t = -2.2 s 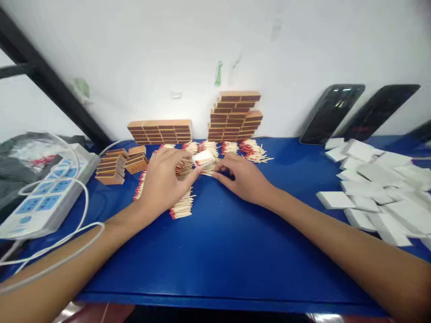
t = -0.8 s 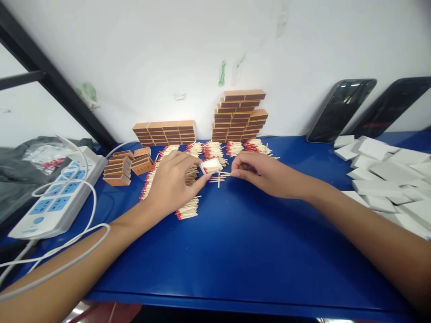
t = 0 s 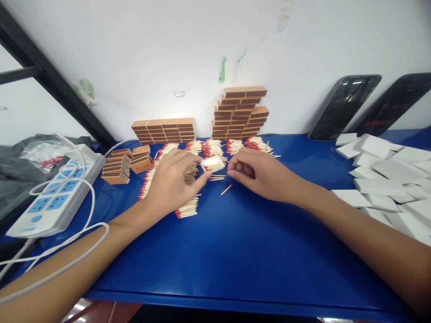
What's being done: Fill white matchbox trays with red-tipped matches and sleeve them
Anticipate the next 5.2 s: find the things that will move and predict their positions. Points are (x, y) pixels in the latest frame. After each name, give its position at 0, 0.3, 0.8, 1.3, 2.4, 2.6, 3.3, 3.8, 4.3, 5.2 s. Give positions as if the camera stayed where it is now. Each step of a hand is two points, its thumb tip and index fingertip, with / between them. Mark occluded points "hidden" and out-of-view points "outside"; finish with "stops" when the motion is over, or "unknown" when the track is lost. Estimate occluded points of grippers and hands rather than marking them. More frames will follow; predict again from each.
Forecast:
white matchbox tray: (213, 164) (212, 162) (210, 162) (209, 160) (219, 179) (220, 180) (220, 182) (209, 157) (209, 160) (211, 164)
left hand: (210, 173)/(205, 165) (209, 170)/(202, 164) (207, 170)/(202, 162) (207, 167)/(200, 161) (218, 186)/(215, 177) (217, 186)/(215, 176) (216, 188)/(211, 179) (205, 166)/(198, 159) (206, 167)/(200, 160) (208, 171)/(202, 164)
right hand: (230, 176)/(231, 176) (225, 190)/(228, 190) (227, 173)/(221, 175) (221, 183)/(223, 186) (223, 178)/(225, 182) (226, 177)/(227, 180) (227, 179)/(226, 182) (224, 175)/(215, 168) (219, 181)/(220, 184) (230, 170)/(227, 175)

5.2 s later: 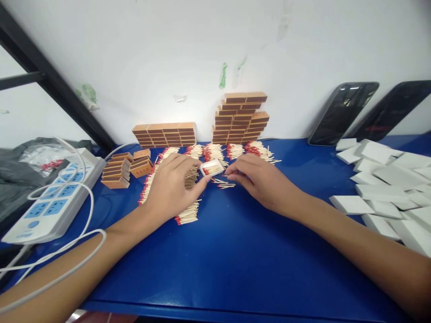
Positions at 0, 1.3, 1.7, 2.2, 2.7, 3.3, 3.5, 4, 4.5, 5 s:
white matchbox tray: (212, 169) (212, 168) (224, 183) (224, 183) (221, 178) (222, 179) (211, 166) (211, 165) (210, 166) (222, 179)
red-tipped match: (223, 175) (229, 169) hidden hidden hidden hidden hidden hidden hidden hidden
red-tipped match: hidden hidden hidden hidden hidden hidden (228, 187) (224, 187) (230, 173) (223, 170)
left hand: (209, 176)/(203, 168) (208, 176)/(202, 167) (218, 192)/(216, 180) (219, 191)/(217, 180) (217, 187)/(215, 174) (216, 187)/(215, 176) (207, 174)/(202, 165) (207, 174)/(202, 166) (206, 173)/(200, 165) (215, 188)/(214, 175)
right hand: (231, 175)/(228, 180) (237, 165)/(233, 171) (227, 175)/(225, 180) (227, 177)/(221, 180) (226, 178)/(223, 181) (226, 177)/(224, 179) (227, 177)/(229, 178) (226, 187)/(229, 189) (235, 171)/(239, 176) (231, 169)/(231, 174)

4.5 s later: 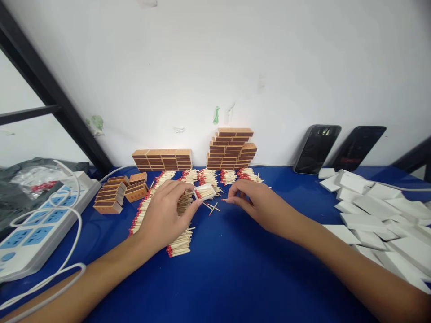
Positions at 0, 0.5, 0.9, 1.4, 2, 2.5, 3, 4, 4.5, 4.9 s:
white matchbox tray: (205, 192) (217, 206) (220, 209) (215, 202) (214, 199) (218, 205) (210, 193) (210, 192) (209, 193) (217, 204)
left hand: (201, 199)/(196, 190) (210, 215)/(209, 201) (212, 218)/(212, 203) (210, 211)/(207, 198) (210, 208)/(207, 194) (214, 216)/(214, 199) (204, 200)/(200, 190) (205, 202)/(201, 190) (204, 202)/(198, 192) (212, 213)/(208, 200)
right hand: (229, 197)/(233, 203) (225, 196)/(225, 201) (223, 200)/(224, 203) (226, 199)/(221, 202) (228, 197)/(225, 201) (225, 204)/(221, 208) (223, 205)/(219, 204) (225, 211)/(227, 214) (230, 206)/(231, 212) (227, 200)/(228, 203)

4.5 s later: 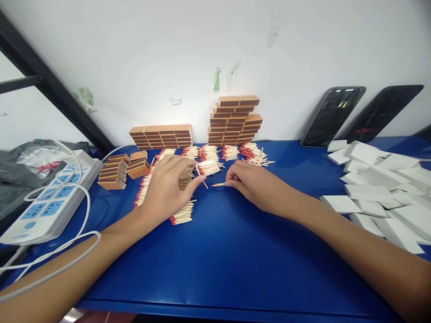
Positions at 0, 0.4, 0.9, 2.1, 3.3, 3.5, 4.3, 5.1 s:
white matchbox tray: (208, 168) (216, 179) (217, 180) (202, 164) (206, 163) (207, 169) stops
red-tipped match: (219, 185) (217, 176) hidden hidden hidden hidden hidden hidden
left hand: (204, 176)/(198, 167) (211, 186)/(207, 175) (213, 191)/(212, 177) (199, 171)/(193, 162) (202, 172)/(196, 163) (204, 176)/(198, 168) stops
right hand: (230, 180)/(231, 186) (226, 174)/(227, 177) (224, 178)/(224, 182) (221, 182)/(222, 185) (214, 180)/(216, 181) (220, 184)/(224, 185) (219, 189)/(223, 192) (221, 188)/(224, 192)

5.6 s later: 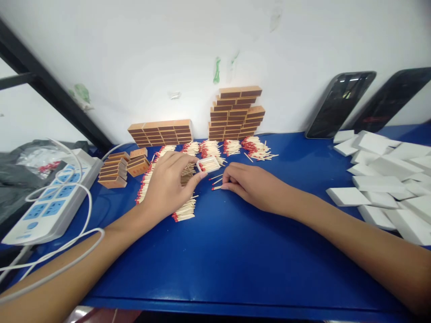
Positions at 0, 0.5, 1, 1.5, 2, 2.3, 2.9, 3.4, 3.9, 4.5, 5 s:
white matchbox tray: (209, 165) (219, 178) (212, 167) (209, 163) (209, 165) (210, 168) (213, 172) (209, 164) (216, 173) (219, 180) (218, 179)
small bunch of red-tipped matches: (218, 188) (219, 172) hidden hidden hidden hidden hidden hidden hidden hidden hidden
red-tipped match: hidden hidden (218, 181) (218, 184) (217, 185) (217, 185) (219, 183) (227, 163) (218, 171) hidden hidden
left hand: (204, 173)/(200, 166) (214, 185)/(211, 173) (208, 175)/(203, 165) (204, 171)/(199, 162) (205, 173)/(201, 164) (206, 175)/(201, 166) (209, 178)/(204, 170) (205, 172)/(199, 164) (212, 181)/(209, 171) (214, 186)/(213, 174) (213, 185)/(214, 174)
right hand: (223, 184)/(227, 189) (226, 170)/(230, 173) (227, 168)/(229, 170) (224, 182)/(226, 183) (224, 181)/(222, 181) (223, 182)/(224, 178) (226, 179)/(230, 183) (236, 161)/(239, 165) (228, 170)/(228, 173) (221, 176)/(222, 176) (221, 176)/(219, 175)

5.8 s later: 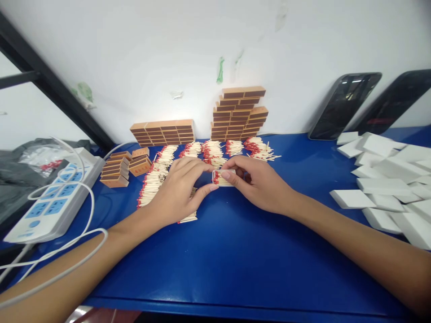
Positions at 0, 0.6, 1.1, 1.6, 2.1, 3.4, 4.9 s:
right hand: (221, 173)/(223, 177) (224, 165)/(222, 173) (222, 168)/(219, 172) (222, 167)/(219, 170) (219, 175)/(220, 183) (218, 175)/(220, 186) (217, 175)/(221, 187)

